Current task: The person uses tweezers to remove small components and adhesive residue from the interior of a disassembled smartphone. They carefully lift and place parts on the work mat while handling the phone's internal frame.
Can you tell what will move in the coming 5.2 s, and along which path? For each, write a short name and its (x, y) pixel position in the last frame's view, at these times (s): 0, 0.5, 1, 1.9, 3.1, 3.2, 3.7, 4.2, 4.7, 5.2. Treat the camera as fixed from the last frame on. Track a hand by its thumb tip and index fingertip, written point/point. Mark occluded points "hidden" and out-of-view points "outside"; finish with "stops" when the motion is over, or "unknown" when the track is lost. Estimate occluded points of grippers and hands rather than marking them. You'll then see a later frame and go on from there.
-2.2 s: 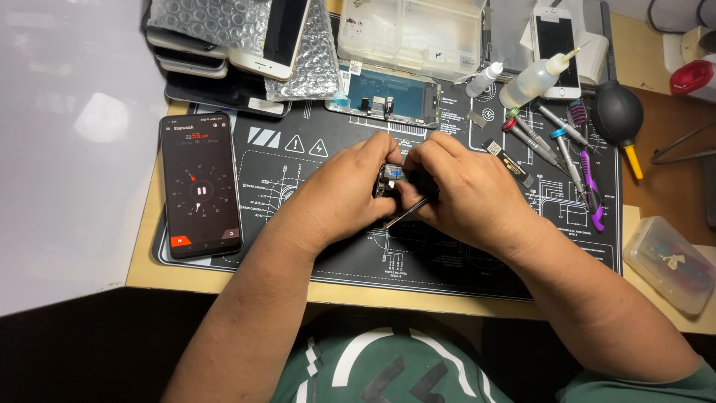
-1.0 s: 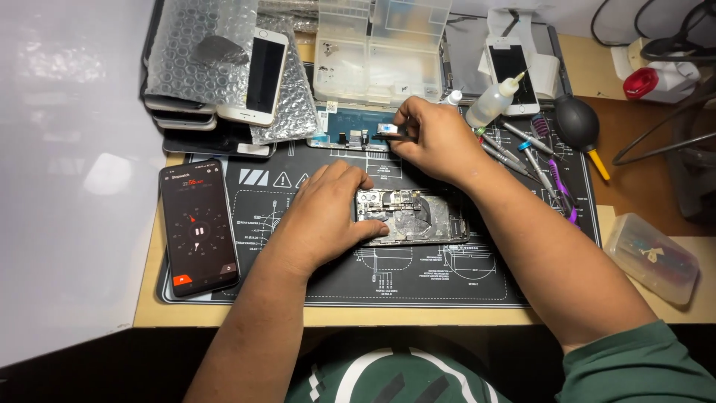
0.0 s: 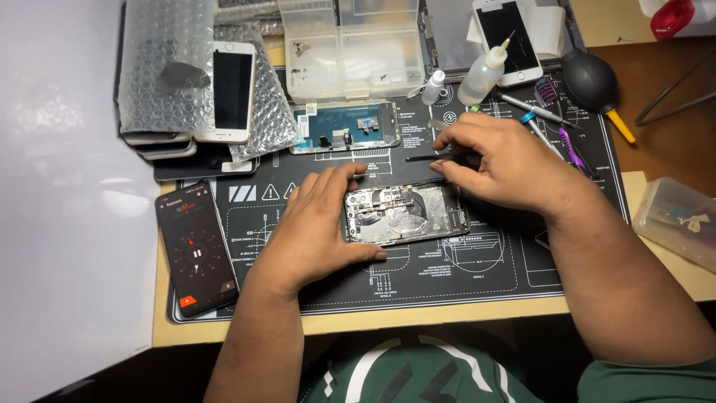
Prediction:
opened smartphone chassis: (407, 213) (410, 213) (412, 215) (408, 215) (391, 217) (391, 217) (388, 218) (382, 222) (388, 222) (392, 219)
black tweezers: (439, 157) (435, 157) (437, 167) (455, 185) stops
green-capped screwdriver: (475, 109) (475, 109) (475, 109) (475, 109) (385, 188) (385, 187) (379, 193) (365, 204) (369, 196) (370, 195)
left hand: (387, 261)/(364, 169) (381, 253)/(365, 161) (383, 255)/(367, 163) (379, 255)/(373, 188) (370, 253)/(361, 191) stops
right hand: (445, 165)/(438, 151) (438, 164)/(435, 158) (437, 171)/(432, 161) (535, 115)/(526, 111) (388, 191)/(390, 143) (388, 190)/(388, 144) (382, 196)/(377, 154) (366, 207)/(350, 196) (368, 205)/(352, 167) (366, 212)/(357, 163)

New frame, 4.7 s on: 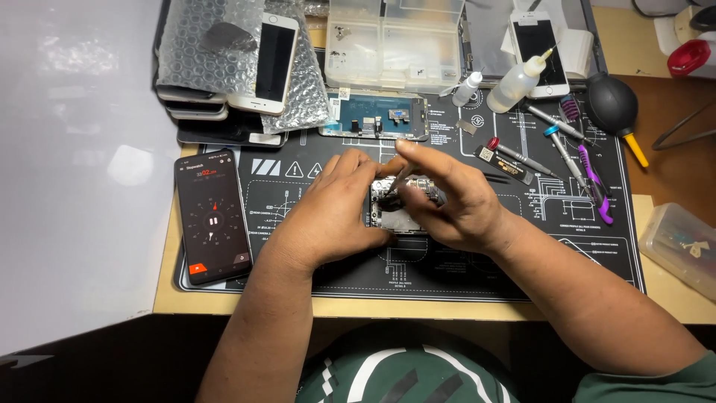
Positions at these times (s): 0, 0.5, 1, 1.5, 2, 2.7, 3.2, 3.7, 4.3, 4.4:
green-capped screwdriver: (401, 178) (401, 177) (406, 175) (409, 174) (420, 166) (407, 176) (406, 177) (405, 180) (416, 177) (420, 172)
right hand: (398, 187)/(392, 143) (392, 195)/(397, 141) (397, 192)/(403, 136) (399, 191)/(411, 133) (405, 185)/(432, 118) (400, 189)/(407, 134) (398, 191)/(406, 137) (397, 194)/(401, 144) (402, 188)/(417, 142) (407, 182)/(428, 134)

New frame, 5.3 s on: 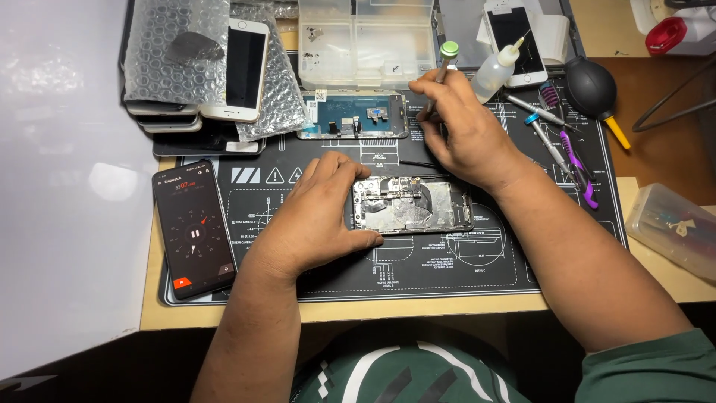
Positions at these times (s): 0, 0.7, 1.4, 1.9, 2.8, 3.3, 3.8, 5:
black tweezers: (425, 165) (425, 165) (425, 165) (425, 165) (425, 165) (425, 165) (425, 165) (462, 167)
green-capped screwdriver: (439, 78) (512, 103) (494, 130) (491, 133) (521, 118) stops
red-capped screwdriver: (500, 149) (500, 149) (500, 149) (495, 139) (486, 135) (488, 135) (500, 133) (522, 133)
left hand: (377, 242)/(367, 177) (378, 243)/(368, 177) (380, 244)/(369, 176) (361, 197)/(362, 188) unknown
right hand: (430, 122)/(415, 86) (524, 129)/(499, 125) (500, 148)/(504, 147) (502, 143)/(510, 142) (493, 148)/(503, 142) (492, 148)/(503, 142) (490, 145)/(501, 142) (488, 167)/(489, 168)

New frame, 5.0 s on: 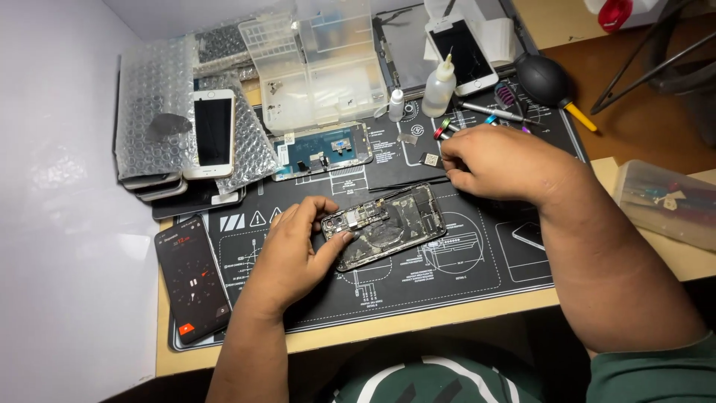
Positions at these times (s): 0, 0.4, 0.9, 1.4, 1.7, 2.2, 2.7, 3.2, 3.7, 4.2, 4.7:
opened smartphone chassis: (385, 227) (376, 227) (377, 227) (376, 227) (378, 228) (377, 229) (377, 228) (380, 230) (382, 246) stops
black tweezers: (416, 184) (407, 186) (421, 138) (401, 164) (403, 172) (401, 179) (402, 181) (410, 177) (413, 195) (412, 204) (412, 207)
left hand: (344, 240)/(332, 214) (334, 235)/(339, 209) (335, 232)/(337, 209) (364, 262)/(340, 200) (365, 269)/(345, 207) (364, 267)/(345, 207) (364, 266)/(344, 207) (362, 270)/(346, 210) (353, 283)/(350, 220) stops
right hand: (452, 177)/(456, 177) (434, 190)/(435, 185) (440, 169)/(410, 134) (382, 188)/(377, 177) (374, 189)/(367, 183) (374, 195)/(371, 194) (376, 195)/(367, 194) (378, 192)/(373, 194) (381, 215)/(378, 213) (383, 219)/(378, 220) (386, 219)/(378, 220)

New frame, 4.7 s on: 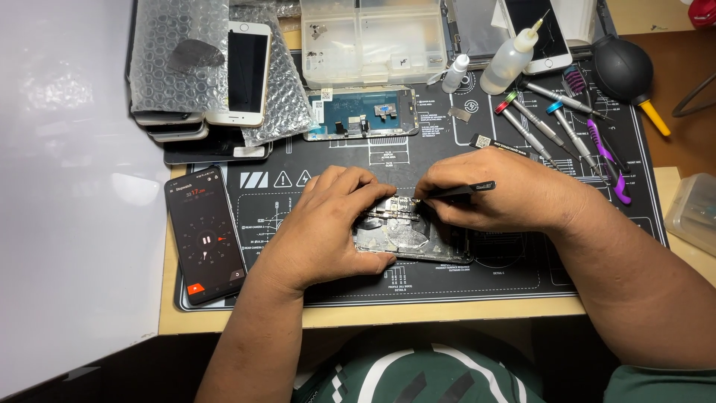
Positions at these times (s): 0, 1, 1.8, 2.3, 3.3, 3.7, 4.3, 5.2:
opened smartphone chassis: (413, 229) (413, 230) (413, 228) (414, 228) (412, 227) (411, 228) (409, 226) (402, 197)
black tweezers: (456, 191) (453, 182) (420, 180) (411, 187) (410, 175) (421, 112) (418, 122) (490, 123)
left hand: (386, 264)/(388, 196) (387, 263)/(390, 196) (385, 259)/(397, 195) (388, 261)/(396, 194) (388, 262)/(391, 191) (388, 264)/(387, 197) (388, 261)/(384, 195) (382, 234)/(369, 154)
right hand: (433, 201)/(424, 201) (429, 196)/(414, 198) (425, 181)/(426, 190) (420, 193)/(422, 195) (427, 175)/(431, 170) (439, 114)/(437, 105) (432, 132)/(431, 116) (478, 132)/(472, 133)

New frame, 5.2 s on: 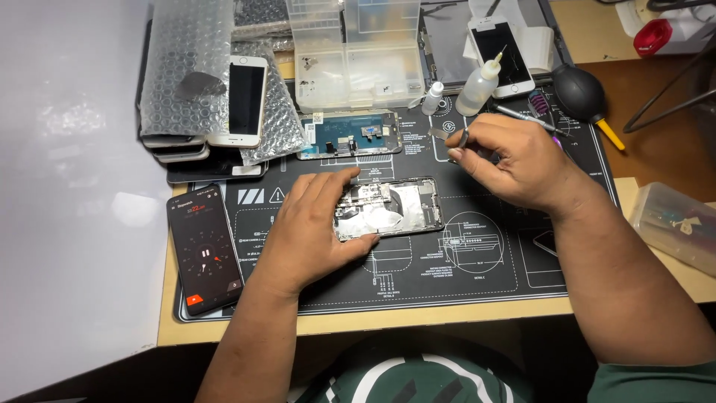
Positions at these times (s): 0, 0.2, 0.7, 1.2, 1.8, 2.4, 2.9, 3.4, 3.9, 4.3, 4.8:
black tweezers: (463, 140) (464, 152) (442, 181) (391, 193) (402, 215) (400, 216) stops
left hand: (372, 242)/(358, 169) (371, 241)/(355, 167) (373, 247)/(356, 166) (381, 233)/(366, 189) (379, 242)/(350, 160) (380, 240)/(351, 156) (383, 237)/(370, 189) (386, 235)/(376, 202) stops
right hand: (453, 148)/(448, 149) (445, 158)/(436, 154) (425, 185)/(416, 185) (404, 219)/(398, 209) (409, 233)/(406, 226) (406, 232)/(403, 226) (406, 237)/(399, 227) (404, 241)/(400, 228) (410, 238)/(399, 227) (404, 240)/(397, 228) (407, 245)/(396, 230)

